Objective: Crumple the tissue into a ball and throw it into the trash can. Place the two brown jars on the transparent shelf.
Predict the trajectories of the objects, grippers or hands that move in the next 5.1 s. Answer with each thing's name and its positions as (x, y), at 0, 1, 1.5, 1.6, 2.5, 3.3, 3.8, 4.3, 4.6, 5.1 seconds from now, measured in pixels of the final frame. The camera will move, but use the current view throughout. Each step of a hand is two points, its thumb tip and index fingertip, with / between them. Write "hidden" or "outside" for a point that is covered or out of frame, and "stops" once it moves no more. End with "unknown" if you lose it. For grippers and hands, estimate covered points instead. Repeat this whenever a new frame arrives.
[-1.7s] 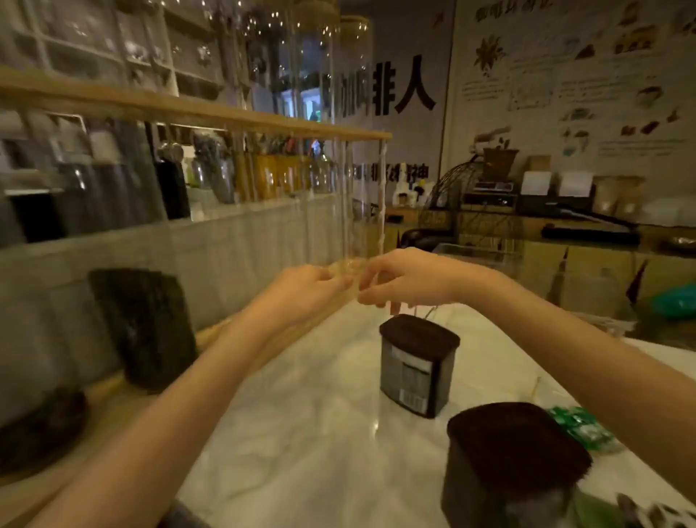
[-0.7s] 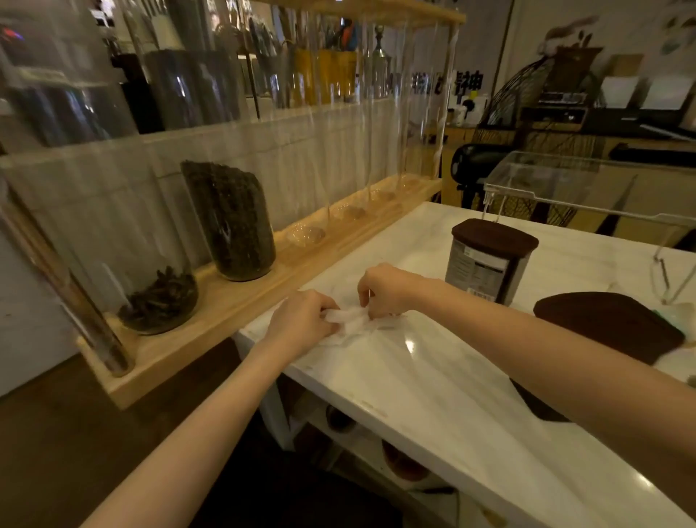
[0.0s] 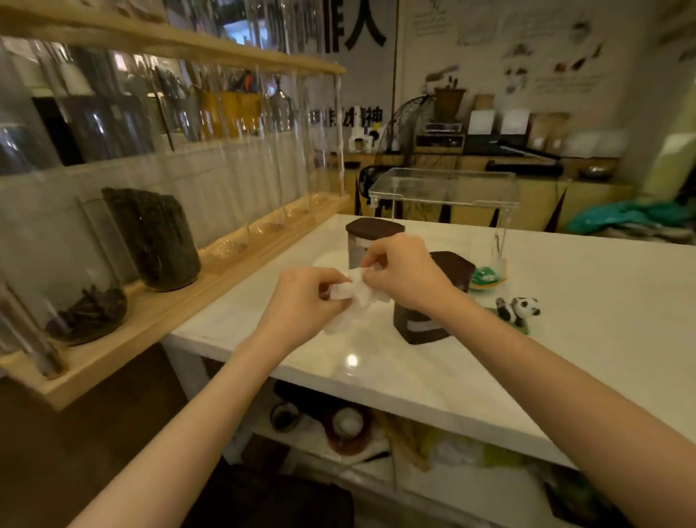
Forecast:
white tissue: (355, 296) outside outside outside outside hidden hidden hidden hidden hidden
brown cocoa jar: (433, 299) (433, 299) (433, 299) (433, 299) (433, 299) (433, 299) (433, 300) (428, 283) (417, 217) (405, 131)
left hand: (351, 294)/(355, 280) outside outside outside outside (504, 365)/(473, 316) (431, 333)/(404, 284) (427, 307)/(411, 268) (418, 238)/(408, 207) (414, 146)/(392, 127)
right hand: (365, 268)/(358, 267) outside outside outside outside (536, 375)/(526, 356) (451, 317)/(453, 281) (447, 282)/(445, 266) (440, 215)/(445, 204) (428, 125)/(426, 117)

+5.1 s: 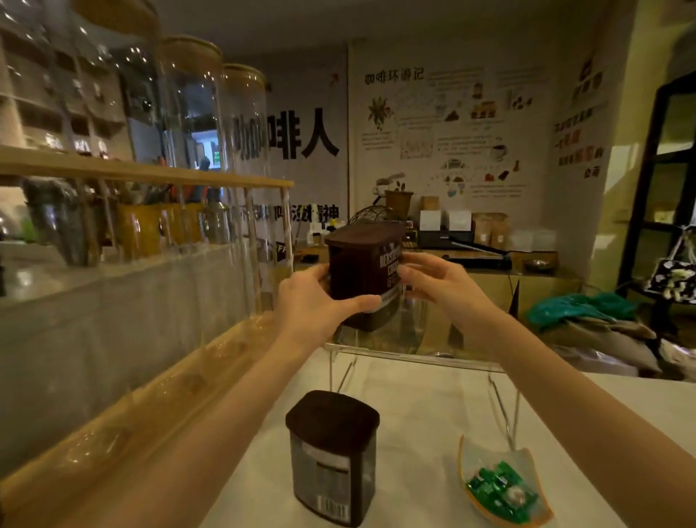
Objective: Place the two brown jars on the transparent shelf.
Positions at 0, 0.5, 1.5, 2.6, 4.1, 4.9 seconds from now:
brown cocoa jar: (333, 457) (333, 457) (333, 457) (330, 455) (413, 275) (402, 292)
left hand: (382, 301)/(347, 267) (381, 292)/(348, 275) (377, 298)/(341, 285) (336, 527)/(305, 416) (406, 308)/(394, 270) (396, 306)/(387, 289)
right hand: (396, 268)/(392, 252) (388, 277)/(388, 268) (378, 304)/(379, 294) (356, 484)/(350, 414) (415, 289)/(431, 245) (402, 300)/(416, 280)

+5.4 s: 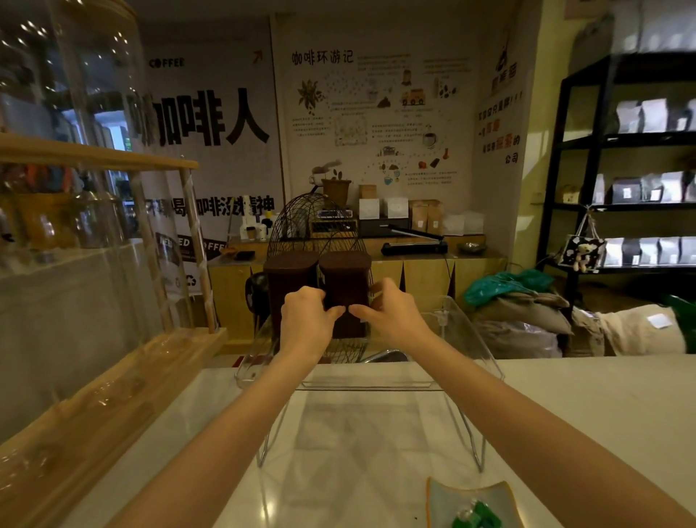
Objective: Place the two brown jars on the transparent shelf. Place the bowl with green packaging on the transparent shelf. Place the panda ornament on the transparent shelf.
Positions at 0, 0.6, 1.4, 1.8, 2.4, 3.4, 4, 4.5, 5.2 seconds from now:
orange-rimmed bowl with green packets: (473, 509) (473, 509) outside outside (491, 390) (435, 307) (430, 307) stops
left hand: (343, 303)/(330, 298) (357, 322)/(337, 294) outside outside (475, 421)/(476, 416) (432, 312)/(426, 317) (424, 309)/(422, 317) (432, 316)/(412, 293) outside
right hand: (350, 306)/(368, 293) (399, 393)/(387, 344) outside/(507, 475) outside/(497, 520) (525, 379)/(513, 374) (458, 286)/(449, 288) (451, 287)/(446, 294) (482, 333)/(476, 316) outside

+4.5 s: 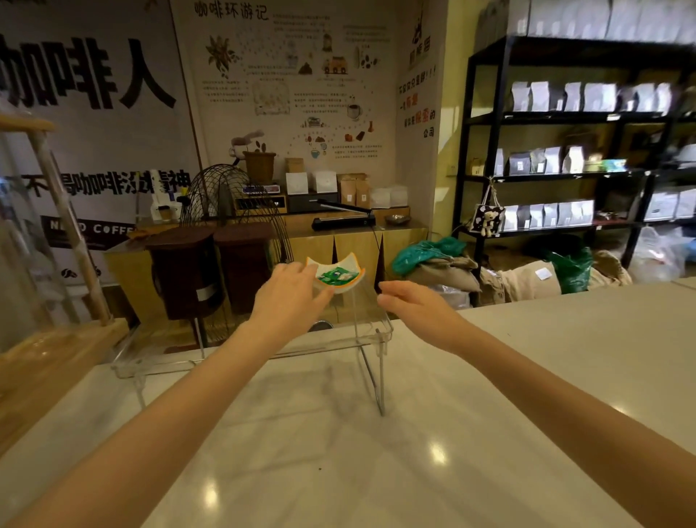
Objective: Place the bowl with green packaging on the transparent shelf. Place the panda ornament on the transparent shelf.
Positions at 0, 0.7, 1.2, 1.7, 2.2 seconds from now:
panda ornament on green base: outside outside outside (426, 484) (351, 289)
left hand: (333, 283)/(316, 262) outside/(441, 507) outside outside/(401, 471) (325, 314)/(330, 290)
right hand: (377, 294)/(375, 279) outside outside (452, 482)/(427, 434) (369, 286)/(359, 254)

